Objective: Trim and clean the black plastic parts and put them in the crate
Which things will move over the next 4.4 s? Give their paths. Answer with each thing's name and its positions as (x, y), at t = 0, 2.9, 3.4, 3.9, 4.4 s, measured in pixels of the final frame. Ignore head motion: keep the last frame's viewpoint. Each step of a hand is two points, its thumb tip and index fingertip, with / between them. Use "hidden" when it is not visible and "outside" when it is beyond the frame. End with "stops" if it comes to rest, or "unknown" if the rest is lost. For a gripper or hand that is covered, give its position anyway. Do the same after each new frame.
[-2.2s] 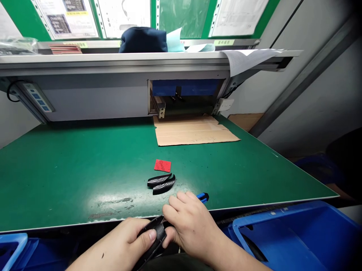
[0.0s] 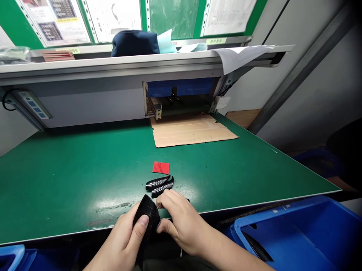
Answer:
second pair of curved black plastic parts: (160, 185) (180, 194) (140, 179) (146, 186) (146, 196)
blue utility knife: (184, 201) (295, 202) (177, 189) (159, 196) (171, 200)
left hand: (151, 212)/(154, 221) (166, 200)/(174, 189) (144, 173)/(145, 171) (146, 185)/(144, 181) (151, 201)/(152, 186)
right hand: (156, 227)/(159, 211) (261, 184)/(258, 181) (173, 195)/(171, 180) (152, 197)/(151, 196) (158, 198)/(158, 190)

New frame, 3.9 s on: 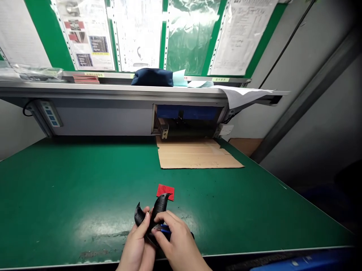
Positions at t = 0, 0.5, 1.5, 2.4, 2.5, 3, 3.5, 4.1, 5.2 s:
second pair of curved black plastic parts: (153, 216) (157, 231) (151, 244) (151, 249) (151, 251) (151, 251) (152, 247) (153, 255) (156, 253)
blue utility knife: (165, 229) (182, 237) (204, 241) hidden hidden hidden hidden hidden outside
left hand: (151, 213)/(148, 208) (161, 237)/(159, 216) (151, 256)/(146, 226) (149, 264)/(146, 231) (150, 264)/(146, 231) (150, 262)/(147, 231) (152, 260)/(150, 228) (154, 270)/(148, 239) (154, 267)/(151, 232)
right hand: (158, 229)/(157, 228) (167, 233)/(167, 223) outside/(179, 260) outside/(172, 257) outside/(171, 254) (184, 270)/(182, 269) outside/(175, 255) outside outside

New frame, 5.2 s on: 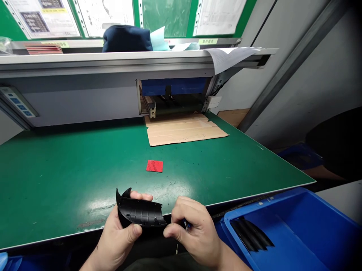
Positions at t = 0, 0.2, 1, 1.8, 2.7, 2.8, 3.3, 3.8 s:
second pair of curved black plastic parts: (140, 212) (139, 218) (131, 195) (133, 197) (137, 197) (138, 197) (137, 197) (143, 202)
blue utility knife: (187, 224) (186, 226) hidden (188, 209) (181, 220) (176, 223) (173, 236) (174, 219)
left hand: (136, 221)/(135, 196) (137, 229)/(135, 202) (130, 193)/(129, 179) (138, 197)/(131, 181) (132, 195)/(132, 180) (130, 195)/(132, 181) (130, 194)/(132, 181) (135, 197)/(139, 185)
right hand: (164, 228)/(176, 229) (165, 230)/(168, 223) (146, 230)/(148, 209) (150, 228)/(150, 210) (164, 220)/(167, 214) (160, 224)/(163, 221) (151, 225)/(154, 222) (158, 213)/(160, 216)

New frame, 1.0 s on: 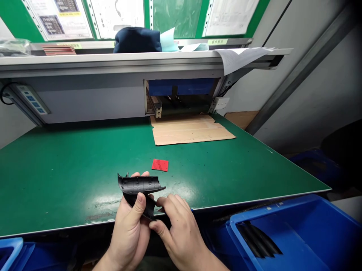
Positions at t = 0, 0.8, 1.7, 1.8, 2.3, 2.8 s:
second pair of curved black plastic parts: (140, 190) (142, 192) (146, 192) (146, 193) (145, 192) (150, 198)
blue utility knife: hidden (195, 207) (189, 216) (184, 220) (181, 231) (181, 216)
left hand: (139, 188)/(137, 175) (147, 192)/(139, 177) (141, 189)/(140, 177) (139, 190)/(140, 177) (139, 189)/(140, 177) (143, 192)/(146, 182)
right hand: (155, 224)/(155, 205) (158, 222)/(157, 206) (172, 215)/(175, 210) (168, 219)/(170, 217) (159, 220)/(161, 217) (166, 209)/(168, 212)

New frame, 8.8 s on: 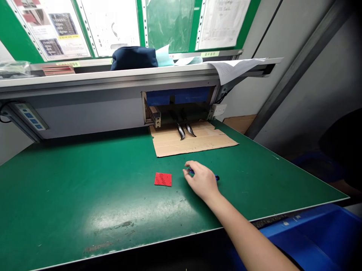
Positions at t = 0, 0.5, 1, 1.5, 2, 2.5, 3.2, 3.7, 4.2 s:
blue utility knife: (201, 175) (222, 160) (225, 163) (220, 160) stops
red cleaning pad: (163, 179) (163, 179) (163, 179) (163, 179) (165, 173) (150, 187) (153, 187) (162, 175) (152, 180)
black plastic parts joined on a sprue: (183, 126) (183, 126) (189, 127) (146, 158) (129, 194) (134, 196) stops
right hand: (188, 170)/(186, 168) (199, 155)/(202, 154) (205, 157)/(208, 153) (178, 174)/(179, 166) (166, 178)/(164, 171) (150, 189)/(145, 180) (153, 187)/(146, 180) (160, 178)/(156, 170) (164, 182)/(154, 180)

